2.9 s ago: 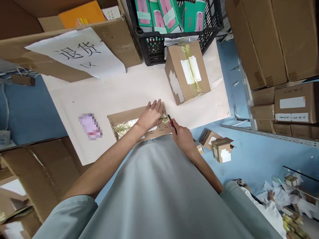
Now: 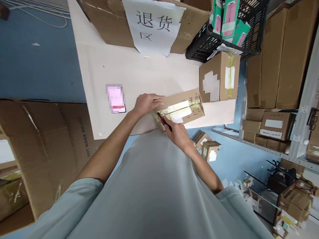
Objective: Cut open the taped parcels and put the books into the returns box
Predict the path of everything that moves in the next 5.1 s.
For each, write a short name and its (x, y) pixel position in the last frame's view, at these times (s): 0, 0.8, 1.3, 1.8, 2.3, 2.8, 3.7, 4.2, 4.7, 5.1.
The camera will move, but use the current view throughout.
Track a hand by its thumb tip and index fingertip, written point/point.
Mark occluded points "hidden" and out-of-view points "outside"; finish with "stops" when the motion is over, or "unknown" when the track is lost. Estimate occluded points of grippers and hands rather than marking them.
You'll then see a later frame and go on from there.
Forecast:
taped cardboard parcel: (178, 110) (179, 110) (173, 108) (168, 106) (171, 105) (172, 106) (177, 92) (176, 95) (172, 104) (173, 98)
red and black utility knife: (164, 121) (168, 125) (198, 113) (192, 114) (192, 118) stops
left hand: (162, 103)/(165, 98) (161, 105)/(160, 97) (155, 112)/(150, 105) (154, 108)/(144, 99) (160, 108)/(141, 97) (166, 110)/(142, 97) (174, 115)/(176, 116) (176, 116)/(177, 112) (177, 100)/(179, 87) (171, 95)/(172, 96)
right hand: (167, 125)/(163, 116) (177, 131)/(172, 120) (201, 114)/(198, 112) (197, 109)/(197, 106) (179, 102)/(172, 92) (183, 101)/(178, 94) (189, 63)/(189, 60) (189, 77)/(183, 70) (186, 97)/(184, 88) (193, 80)/(192, 71)

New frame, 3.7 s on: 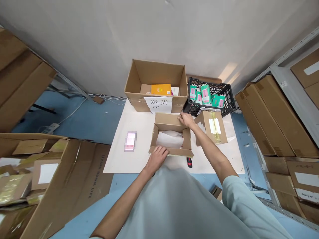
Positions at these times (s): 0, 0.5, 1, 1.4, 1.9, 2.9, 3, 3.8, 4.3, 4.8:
taped cardboard parcel: (171, 136) (171, 138) (170, 145) (171, 141) (170, 143) (171, 140) stops
blue and white textbook: hidden hidden hidden (177, 143) (176, 141) (177, 132) (180, 128) (213, 153) (219, 170) (208, 164)
white foam wrapping sheet: (170, 139) (170, 139) (174, 141) (173, 139) (175, 139) (177, 131) (180, 126) (207, 143) (217, 161) (208, 156)
left hand: (166, 153)/(168, 154) (169, 155)/(171, 152) (175, 142)/(176, 132) (169, 139)/(171, 139) (171, 138)/(172, 137) (173, 130)/(172, 130) (174, 126)/(173, 126) (216, 141)/(218, 138) (215, 154)/(217, 150) (205, 158)/(207, 153)
right hand: (179, 117)/(180, 116) (179, 126)/(176, 122) (178, 139)/(177, 133) (184, 127)/(184, 122) (183, 129)/(182, 125) (187, 122)/(184, 120) (188, 122)/(191, 114) (211, 148)/(211, 138) (223, 165)/(220, 161) (212, 160)/(214, 161)

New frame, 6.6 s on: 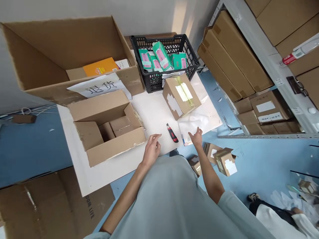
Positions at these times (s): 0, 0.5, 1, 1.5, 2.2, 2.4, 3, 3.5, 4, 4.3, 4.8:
blue and white textbook: (191, 132) (194, 129) (194, 129) (194, 129) (188, 130) (189, 130) (212, 116) (216, 115) (179, 132) (152, 139) (107, 131)
white foam wrapping sheet: (193, 125) (188, 124) (177, 129) (167, 132) (170, 139) stops
white foam wrapping sheet: hidden hidden (188, 124) (205, 112) (208, 116) stops
left hand: (157, 143)/(162, 135) (184, 138)/(187, 129) (172, 134)/(173, 132) (165, 135)/(164, 134) (180, 134)/(178, 133) (180, 134)/(179, 133) (195, 125)/(190, 125) (183, 126)/(181, 124) (153, 132)/(155, 126) (144, 138)/(146, 130) (138, 149)/(137, 129)
right hand: (190, 132)/(197, 126) (187, 133)/(184, 132) (189, 130)/(188, 130) (211, 119)/(210, 119) (190, 132)/(190, 132) (189, 131)/(190, 132) (210, 117)/(203, 117) (213, 109)/(201, 118) (188, 124)/(180, 118) (171, 126)/(165, 119) (129, 134)/(133, 125)

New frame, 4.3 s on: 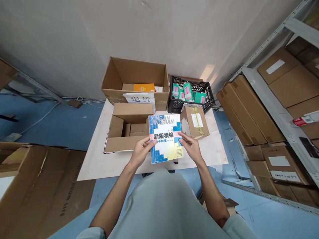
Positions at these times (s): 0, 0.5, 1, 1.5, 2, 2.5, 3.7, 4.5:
blue and white textbook: (166, 138) (161, 124) (145, 130) (150, 118) (143, 129) (141, 124) (141, 132) (144, 130)
left hand: (158, 139)/(160, 136) (151, 145)/(155, 132) (115, 132)/(125, 130) (136, 135)/(139, 126) (113, 124)/(120, 120) (110, 124)/(112, 121) (96, 120)/(103, 122) (104, 121)/(114, 114)
right hand: (180, 139)/(177, 133) (150, 133)/(153, 129) (136, 125)/(139, 121) (127, 127)/(133, 124) (130, 124)/(134, 126) (127, 120)/(132, 118) (129, 124)/(133, 122) (137, 126)/(137, 124)

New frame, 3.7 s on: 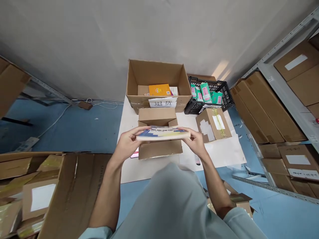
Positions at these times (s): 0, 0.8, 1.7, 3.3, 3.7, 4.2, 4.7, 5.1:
taped cardboard parcel: (159, 141) (159, 141) (159, 141) (159, 141) (159, 141) (159, 141) (156, 131) (178, 145)
blue and white textbook: (163, 134) (162, 132) (166, 91) stops
white foam wrapping sheet: (190, 159) (190, 159) (212, 153) (196, 136) (168, 134) (157, 130) (157, 132) (176, 140)
white foam wrapping sheet: (233, 149) (233, 149) (233, 149) (199, 121) hidden hidden hidden hidden
left hand: (152, 133)/(151, 133) (153, 132)/(154, 123) (201, 158)/(202, 155) (195, 136)/(188, 135) (166, 140)/(166, 137) (152, 134)/(152, 126) (141, 139)/(139, 136) (157, 145)/(154, 138)
right hand: (179, 135)/(176, 131) (180, 135)/(175, 131) (219, 153)/(218, 152) (205, 147)/(202, 137) (167, 140)/(167, 130) (156, 136)/(156, 137) (178, 133)/(178, 132) (205, 150)/(200, 146)

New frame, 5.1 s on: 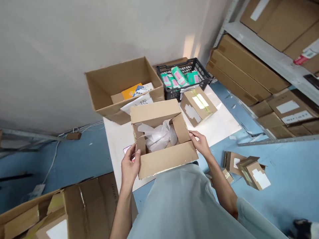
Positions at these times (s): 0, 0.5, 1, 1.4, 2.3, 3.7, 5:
taped cardboard parcel: (162, 139) (219, 142) (225, 146) stops
taped cardboard parcel with white labels: (198, 106) (198, 106) (198, 106) (198, 106) (197, 106) (167, 129) (171, 142)
white foam wrapping sheet: (159, 135) (243, 138) (265, 168) hidden hidden hidden hidden
left hand: (139, 149)/(137, 142) (237, 141)/(230, 132) (259, 170)/(254, 169) (237, 152)/(233, 152) (171, 135)/(171, 133) (162, 146)/(151, 139) (159, 155)/(151, 146)
right hand: (190, 134)/(186, 131) (278, 161)/(268, 156) (277, 180)/(269, 178) (237, 147)/(233, 145) (205, 113)/(203, 114) (186, 119)/(180, 118) (193, 132)/(188, 136)

